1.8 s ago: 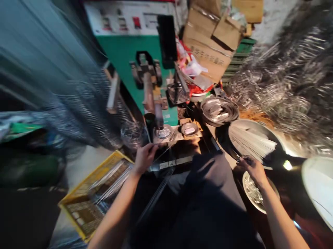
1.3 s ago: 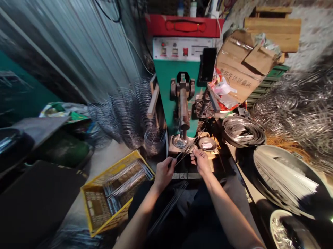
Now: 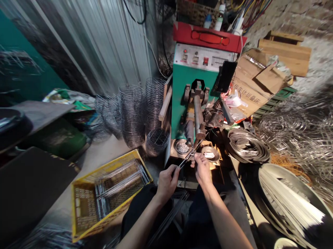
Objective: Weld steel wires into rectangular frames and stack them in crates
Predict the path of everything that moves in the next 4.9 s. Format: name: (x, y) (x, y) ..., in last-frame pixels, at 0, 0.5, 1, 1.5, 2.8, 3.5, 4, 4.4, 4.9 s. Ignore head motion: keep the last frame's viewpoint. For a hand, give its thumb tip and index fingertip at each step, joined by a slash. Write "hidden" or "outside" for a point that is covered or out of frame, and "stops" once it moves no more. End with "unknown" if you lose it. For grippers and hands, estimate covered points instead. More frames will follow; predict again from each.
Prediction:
rectangular wire frame: hidden hidden hidden hidden hidden (198, 208) (209, 190) (231, 189) (205, 231)
left hand: (179, 168)/(180, 173) (179, 165)/(180, 171) (184, 162)/(184, 167) (184, 157)/(184, 163) unknown
right hand: (195, 154)/(194, 157) (194, 152)/(194, 155) (199, 150)/(198, 154) (201, 149)/(200, 154) (190, 219)/(193, 224) (250, 199)/(250, 196) (283, 203)/(288, 210) (285, 206)/(296, 218) unknown

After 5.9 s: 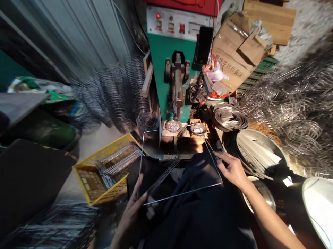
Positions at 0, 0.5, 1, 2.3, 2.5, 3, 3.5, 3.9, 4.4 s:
rectangular wire frame: (180, 160) (179, 160) (187, 156) (185, 155) (185, 155) (187, 154) stops
straight steel wire: (212, 151) (206, 153) (193, 152) (188, 160) (187, 160) (189, 159) (189, 158) (188, 157) (187, 155)
left hand: (151, 193)/(141, 177) (154, 191)/(144, 176) (162, 185)/(152, 173) (161, 185)/(152, 171) (160, 187)/(150, 172) (161, 188)/(151, 172) (161, 187)/(151, 172) (160, 186)/(151, 171) (159, 184)/(150, 170)
right hand: (219, 161)/(212, 153) (209, 165)/(204, 156) (195, 168)/(189, 159) (195, 187)/(187, 164) (196, 187)/(187, 166) (198, 189)/(189, 167) (198, 188)/(188, 166) (198, 187)/(187, 165) (197, 186)/(187, 165)

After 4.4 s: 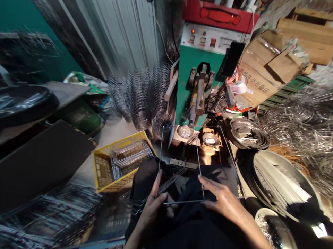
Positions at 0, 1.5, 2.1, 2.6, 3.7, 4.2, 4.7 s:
rectangular wire frame: (198, 163) (194, 125) (191, 110) (190, 112) (201, 148) (210, 155) (221, 162)
straight steel wire: (199, 167) (197, 127) (191, 109) (190, 111) (201, 159) (205, 157) (210, 154)
left hand: (167, 191)/(159, 173) (173, 145)/(168, 132) (172, 125)/(166, 116) (172, 125)/(167, 117) unknown
right hand: (205, 204)/(198, 177) (197, 151)/(200, 135) (198, 127)/(196, 120) (199, 126)/(200, 119) (262, 180)/(256, 179) (261, 219)/(262, 220) unknown

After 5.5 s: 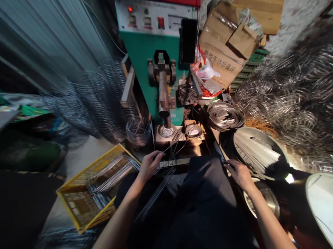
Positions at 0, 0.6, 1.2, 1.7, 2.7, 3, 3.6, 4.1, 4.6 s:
rectangular wire frame: (187, 152) (192, 152) (192, 152) (179, 142) (162, 137) (162, 135) (161, 133) (165, 130) (167, 133)
straight steel wire: (176, 153) (184, 154) (180, 150) (174, 149) (157, 149) (157, 147) (155, 143) (160, 140) (160, 142)
left hand: (162, 154)/(165, 155) (168, 154)/(169, 155) (171, 149)/(172, 152) (163, 153)/(166, 153) (147, 156)/(152, 154) (147, 153)/(152, 152) (147, 150)/(151, 149) (153, 143)/(157, 143) (152, 142)/(157, 141)
right hand: (226, 163)/(223, 162) (228, 169)/(224, 167) (223, 167)/(221, 167) (187, 143)/(188, 147) (166, 136)/(168, 139) (166, 134)/(168, 137) (164, 131)/(168, 135) (169, 127)/(173, 133) (171, 138)/(173, 144)

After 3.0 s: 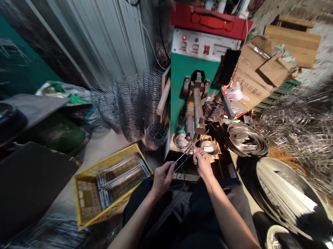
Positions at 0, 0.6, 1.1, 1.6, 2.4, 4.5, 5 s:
rectangular wire frame: (190, 149) (190, 147) (194, 145) (195, 148) (71, 181) hidden hidden
straight steel wire: (184, 161) (183, 157) (188, 154) (186, 156) hidden hidden hidden
left hand: (174, 165)/(178, 165) (175, 162)/(178, 161) (180, 156)/(183, 156) (180, 154)/(183, 154) (71, 191)/(81, 191) unknown
right hand: (194, 149)/(195, 153) (194, 146)/(195, 151) (199, 143)/(200, 149) (198, 155)/(197, 161) (195, 206)/(195, 208) (280, 242)/(279, 244) unknown

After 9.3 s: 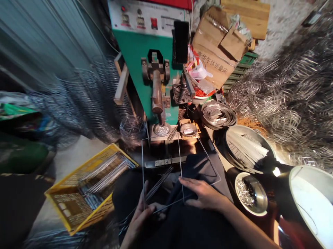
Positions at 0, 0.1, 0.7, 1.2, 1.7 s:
rectangular wire frame: (178, 172) (179, 172) (180, 169) (179, 166) (180, 164)

